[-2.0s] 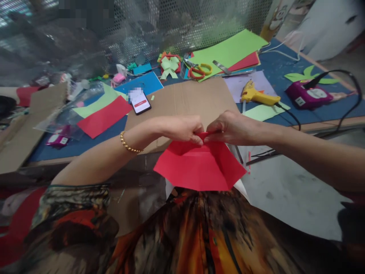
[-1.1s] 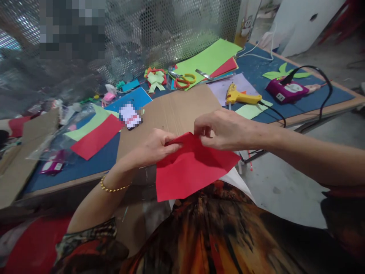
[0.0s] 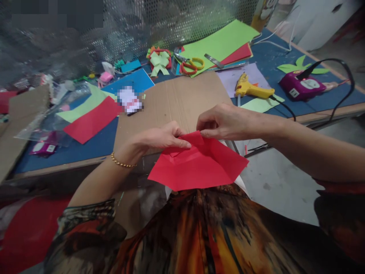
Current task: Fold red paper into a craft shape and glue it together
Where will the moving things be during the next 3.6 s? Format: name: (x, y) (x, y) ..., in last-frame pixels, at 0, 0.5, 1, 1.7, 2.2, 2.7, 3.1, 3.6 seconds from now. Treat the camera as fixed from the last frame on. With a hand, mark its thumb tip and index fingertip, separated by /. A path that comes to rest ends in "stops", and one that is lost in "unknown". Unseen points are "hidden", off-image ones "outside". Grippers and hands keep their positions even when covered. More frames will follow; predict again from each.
creased red paper: (198, 163) (199, 159) (175, 139) (191, 150) (181, 148) (182, 159) (182, 157) (194, 156)
left hand: (195, 152)/(181, 153) (193, 152)/(179, 150) (181, 126)/(186, 116) (179, 118)/(186, 119) (176, 120)/(177, 126) (181, 126)/(178, 132) (182, 128)/(176, 132) (182, 129)/(180, 131)
right hand: (205, 133)/(204, 137) (202, 134)/(188, 135) (190, 121)/(193, 126) (187, 127)/(198, 131) (188, 144)/(192, 149) unknown

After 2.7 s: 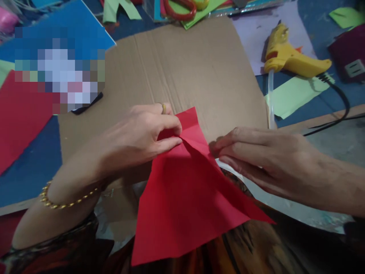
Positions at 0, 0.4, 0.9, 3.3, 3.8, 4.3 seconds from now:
creased red paper: (188, 195) (188, 196) (204, 184) (201, 188) (181, 196) (180, 197)
left hand: (178, 134)/(173, 142) (180, 136)/(171, 143) (180, 140)/(177, 142) (187, 134)/(177, 140) (182, 129)/(173, 136) (181, 129)/(175, 136)

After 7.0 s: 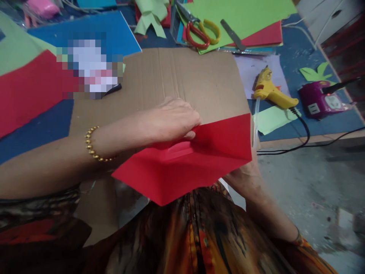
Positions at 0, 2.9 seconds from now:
creased red paper: (188, 161) (195, 142)
left hand: (191, 134)/(183, 136) (189, 133)/(189, 128)
right hand: (208, 151)/(207, 150) (196, 133)/(214, 128)

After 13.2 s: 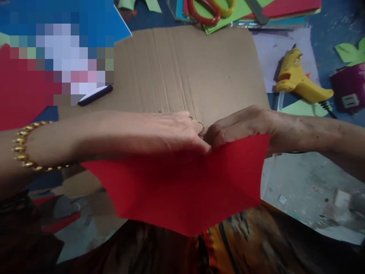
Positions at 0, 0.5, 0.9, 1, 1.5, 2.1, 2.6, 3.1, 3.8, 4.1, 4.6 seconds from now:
creased red paper: (188, 189) (190, 183) (194, 184) (195, 179) (198, 179) (195, 164) (184, 165) (200, 177) (208, 153) (211, 174) (227, 218)
right hand: (236, 158)/(212, 162) (222, 153)/(224, 160) (223, 159)/(216, 160) (222, 165)/(213, 157) (216, 133)/(211, 146) (202, 113)/(195, 118) (204, 128)/(195, 129) (202, 137)/(203, 136) (236, 95)/(219, 98) (245, 134)/(227, 134) (271, 188)/(231, 171)

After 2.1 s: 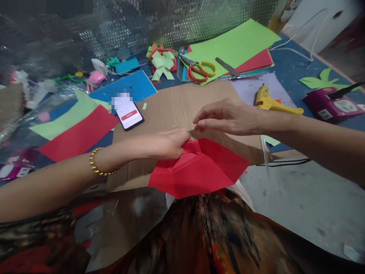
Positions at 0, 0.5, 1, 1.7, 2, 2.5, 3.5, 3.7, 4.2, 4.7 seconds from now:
creased red paper: (198, 169) (190, 170) (203, 180) (207, 159) (208, 171) (217, 198) (220, 208) (224, 215) (216, 206) (215, 204)
left hand: (179, 150)/(182, 152) (181, 152)/(185, 150) (198, 157)/(191, 161) (186, 130)/(188, 142) (184, 144)/(188, 144) (186, 173)/(196, 168) (191, 170)/(200, 177) (193, 173)/(202, 183) (191, 171)/(196, 177) (190, 167)/(194, 168)
right hand: (198, 129)/(195, 133) (203, 140)/(197, 142) (202, 147)/(203, 146) (217, 117)/(209, 120) (216, 135)/(213, 139) (226, 158)/(215, 160) (224, 167)/(213, 162) (223, 169)/(214, 167) (218, 165)/(208, 166) (228, 176)/(216, 161)

